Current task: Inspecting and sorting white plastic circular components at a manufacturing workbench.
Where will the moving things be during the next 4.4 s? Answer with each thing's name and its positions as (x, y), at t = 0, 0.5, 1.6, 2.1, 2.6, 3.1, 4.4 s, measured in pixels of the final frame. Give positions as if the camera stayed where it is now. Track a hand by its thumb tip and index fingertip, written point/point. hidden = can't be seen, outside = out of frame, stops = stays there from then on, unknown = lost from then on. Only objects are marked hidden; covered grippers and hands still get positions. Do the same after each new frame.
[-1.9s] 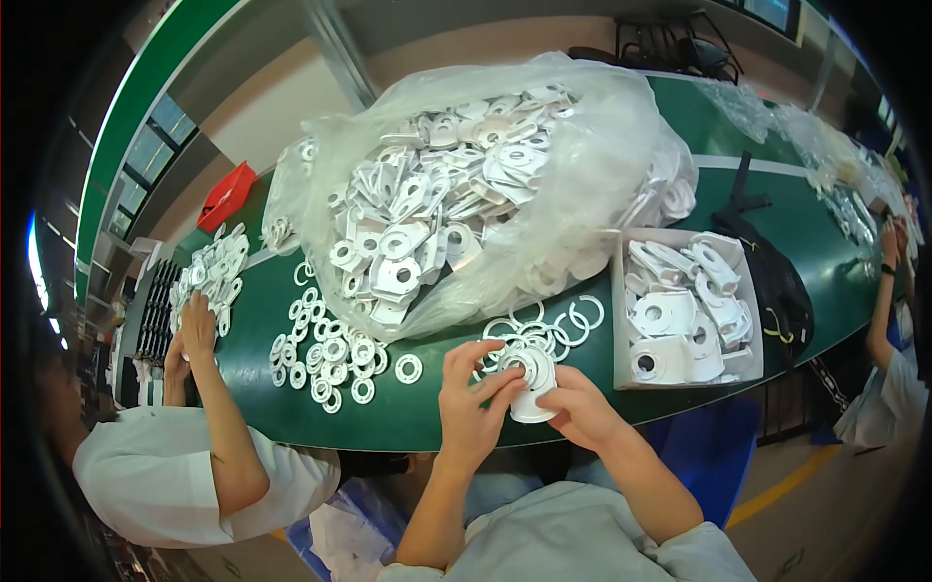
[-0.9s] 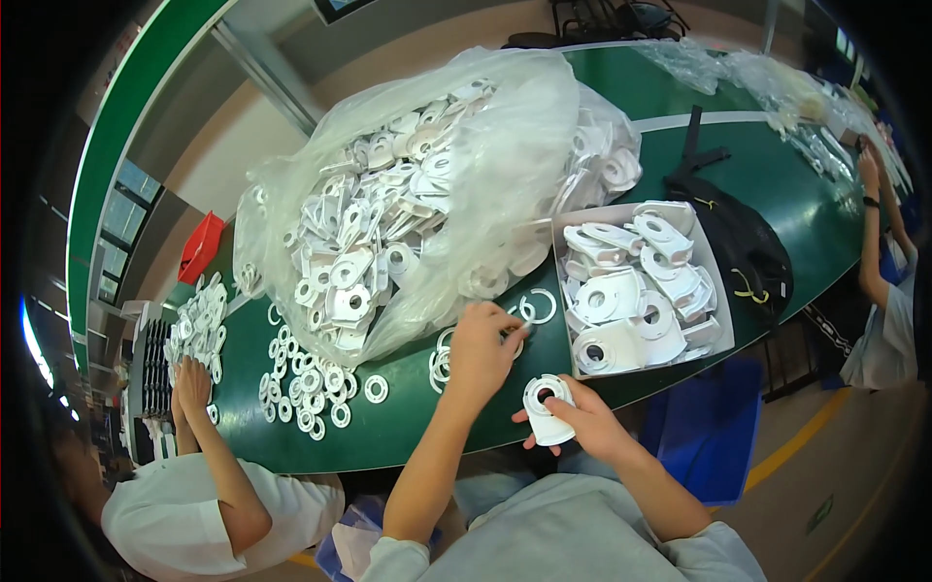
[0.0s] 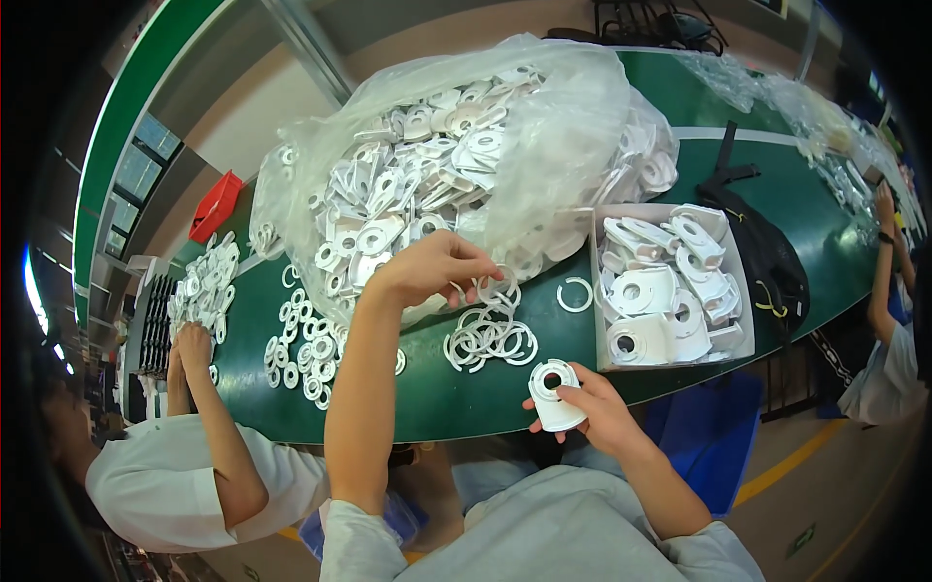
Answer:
white plastic housing plate: (556, 396) (541, 394) (538, 409) (541, 418) (536, 422) (539, 420) (592, 383)
white plastic C-ring: (495, 288) (535, 374) (534, 392) (540, 402) (533, 408) (536, 406) hidden
left hand: (497, 270)/(500, 280) (507, 383)/(511, 369) (506, 436)/(543, 416) (505, 419)/(507, 397) (509, 413)/(515, 398) (513, 417)/(515, 401) (498, 414)/(505, 407)
right hand: (561, 386)/(542, 374) (557, 374)/(526, 368) (547, 402)/(526, 392) (545, 417)/(526, 393) (537, 425)/(520, 388) (537, 413)/(519, 395) (614, 389)/(602, 368)

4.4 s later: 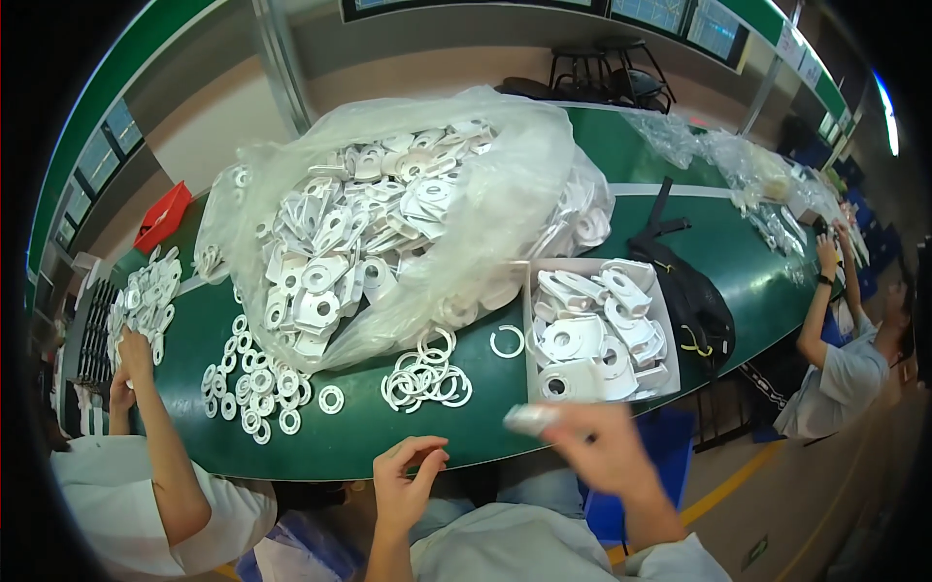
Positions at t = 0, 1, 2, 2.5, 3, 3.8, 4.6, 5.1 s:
white plastic housing plate: hidden (393, 283) (410, 352) (455, 420) (528, 454) (486, 454) (488, 461) (489, 450)
white plastic washer disc: (331, 399) (342, 403) (353, 377) (422, 419) (517, 447) (471, 442) hidden hidden
white plastic C-ring: (507, 342) (507, 342) (507, 342) (507, 342) (511, 339) (468, 440) (472, 450) (473, 439)
left hand: (438, 451)/(444, 444) (357, 408)/(343, 394) (377, 400)/(357, 375) (435, 440)/(424, 414) (497, 363)/(499, 353) (473, 426)/(473, 415) (482, 439)/(485, 420) (452, 447)/(455, 431)
right hand: (551, 425)/(539, 407) (384, 280)/(390, 265) (405, 345)/(405, 326) (453, 416)/(442, 395) (526, 451)/(517, 438) (504, 433)/(476, 430) (484, 462)/(473, 435) (486, 459)/(479, 430)

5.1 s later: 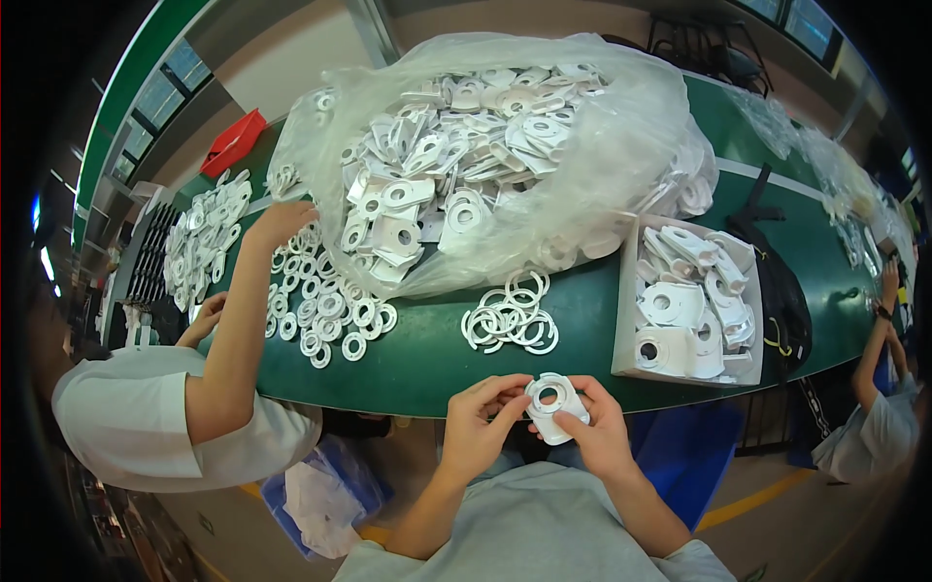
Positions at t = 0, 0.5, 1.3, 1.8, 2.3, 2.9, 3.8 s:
white plastic housing plate: (556, 407) (558, 410) (543, 420) (690, 301) (668, 283) stops
white plastic housing plate: hidden hidden hidden hidden hidden (464, 224) (497, 380)
left hand: (524, 397)/(530, 381) (527, 400)/(529, 384) (539, 418)/(538, 390) (492, 403)/(499, 386) (455, 323)/(456, 312) (470, 258)/(458, 249) (471, 364)/(469, 350)
right hand: (555, 416)/(553, 385) (557, 410)/(554, 385) (556, 396)/(548, 412) (688, 311)/(693, 284) (667, 279)/(667, 256) (536, 322)/(540, 295) (507, 379)/(493, 358)

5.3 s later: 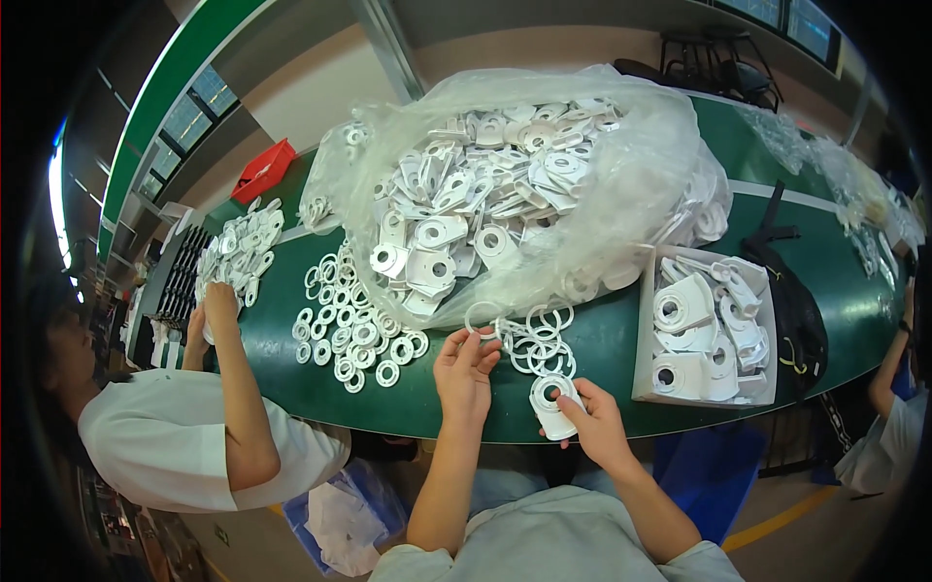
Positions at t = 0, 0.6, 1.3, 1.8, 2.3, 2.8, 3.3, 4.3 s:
white plastic C-ring: (482, 319) (496, 321) (502, 358) (542, 382) (548, 388) (559, 385) (557, 396) (557, 399)
left hand: (472, 334)/(473, 329) (476, 325)/(477, 313) (505, 339)/(513, 331) (549, 370)/(550, 362) (559, 379)/(558, 367) (514, 375)/(521, 365) (536, 399)/(540, 387) (534, 404)/(538, 395)
right hand: (560, 399)/(553, 396) (556, 397)/(548, 394) (568, 387)/(548, 388) (574, 378)/(547, 385) (562, 391)/(545, 386) (564, 404)/(553, 384) (559, 400)/(552, 392) (556, 404)/(553, 401)

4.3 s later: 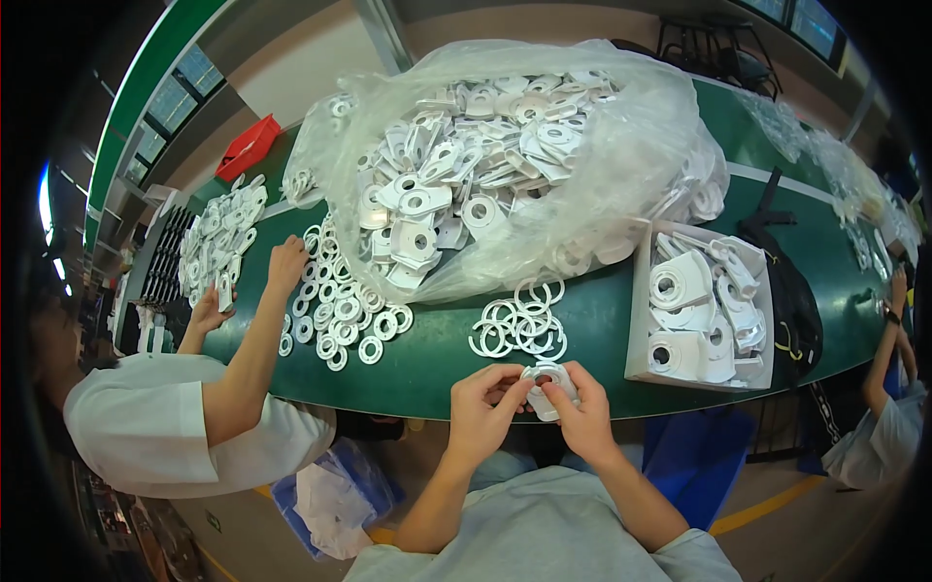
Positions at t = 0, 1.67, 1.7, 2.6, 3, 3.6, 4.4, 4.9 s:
white plastic housing plate: (549, 391) (549, 406) (546, 407) (545, 447) (551, 451) (575, 478) (540, 408) (660, 377)
white plastic C-ring: (546, 377) hidden hidden (545, 445) hidden hidden (535, 394) hidden
left hand: (523, 382)/(526, 373) (521, 401)/(528, 382) (521, 407)/(528, 387) (528, 453)/(524, 431) (527, 450)/(523, 435) (540, 485)/(546, 474) (537, 417)/(525, 374) (481, 411)/(475, 375)
right hand: (545, 383)/(542, 380) (546, 401)/(544, 400) (547, 407)/(544, 402) (561, 437)/(549, 436) (544, 450)/(543, 442) (564, 487)/(560, 478) (546, 419)/(542, 392) (670, 393)/(680, 354)

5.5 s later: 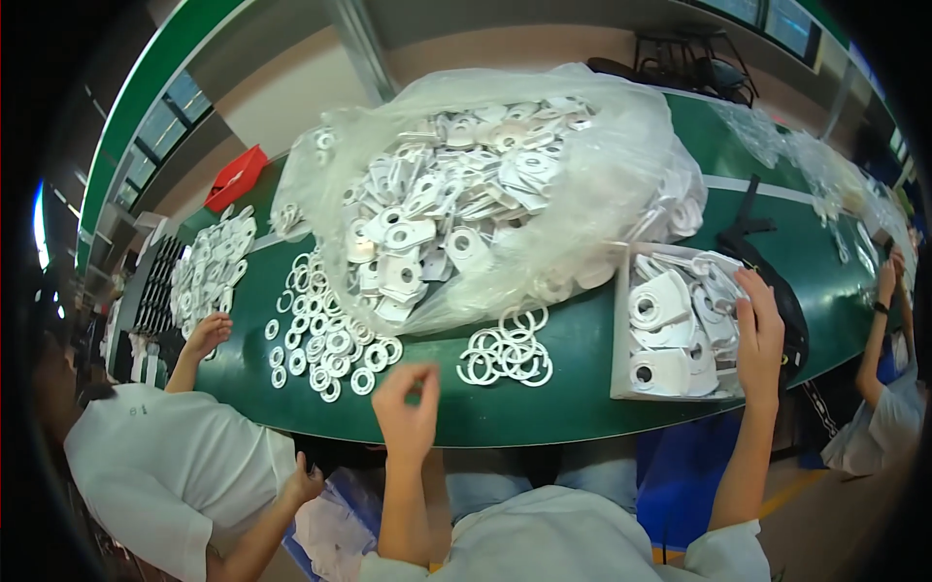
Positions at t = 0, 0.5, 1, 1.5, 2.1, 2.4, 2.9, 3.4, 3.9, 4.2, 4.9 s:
white plastic housing plate: (402, 275) (403, 275) (368, 272) (503, 399) (508, 391) (507, 394) (507, 400) (523, 403) stops
white plastic washer disc: hidden hidden hidden (368, 374) (501, 380) (499, 383) (500, 388) (521, 391) (526, 385) (523, 385) (517, 387)
white plastic C-ring: hidden hidden hidden hidden hidden hidden hidden (477, 367) (471, 341) (451, 323) (503, 382)
left hand: (430, 369)/(430, 362) (405, 272)/(391, 267) (352, 266)/(354, 261) (392, 364)/(386, 355) (492, 408)/(498, 395) (489, 410)/(495, 398) (481, 387)/(476, 373) (466, 360)/(465, 335) (457, 345)/(457, 342) (439, 330)/(443, 326) (506, 368)/(512, 354)
right hand: (743, 301)/(735, 280) (592, 410)/(580, 400) (539, 402)/(526, 388) (506, 402)/(494, 384) (513, 400)/(501, 372) (511, 406)/(498, 376) (510, 402)/(495, 384) (532, 397)/(516, 389) (535, 393)/(519, 384) (533, 393)/(519, 384) (541, 387)/(515, 380)

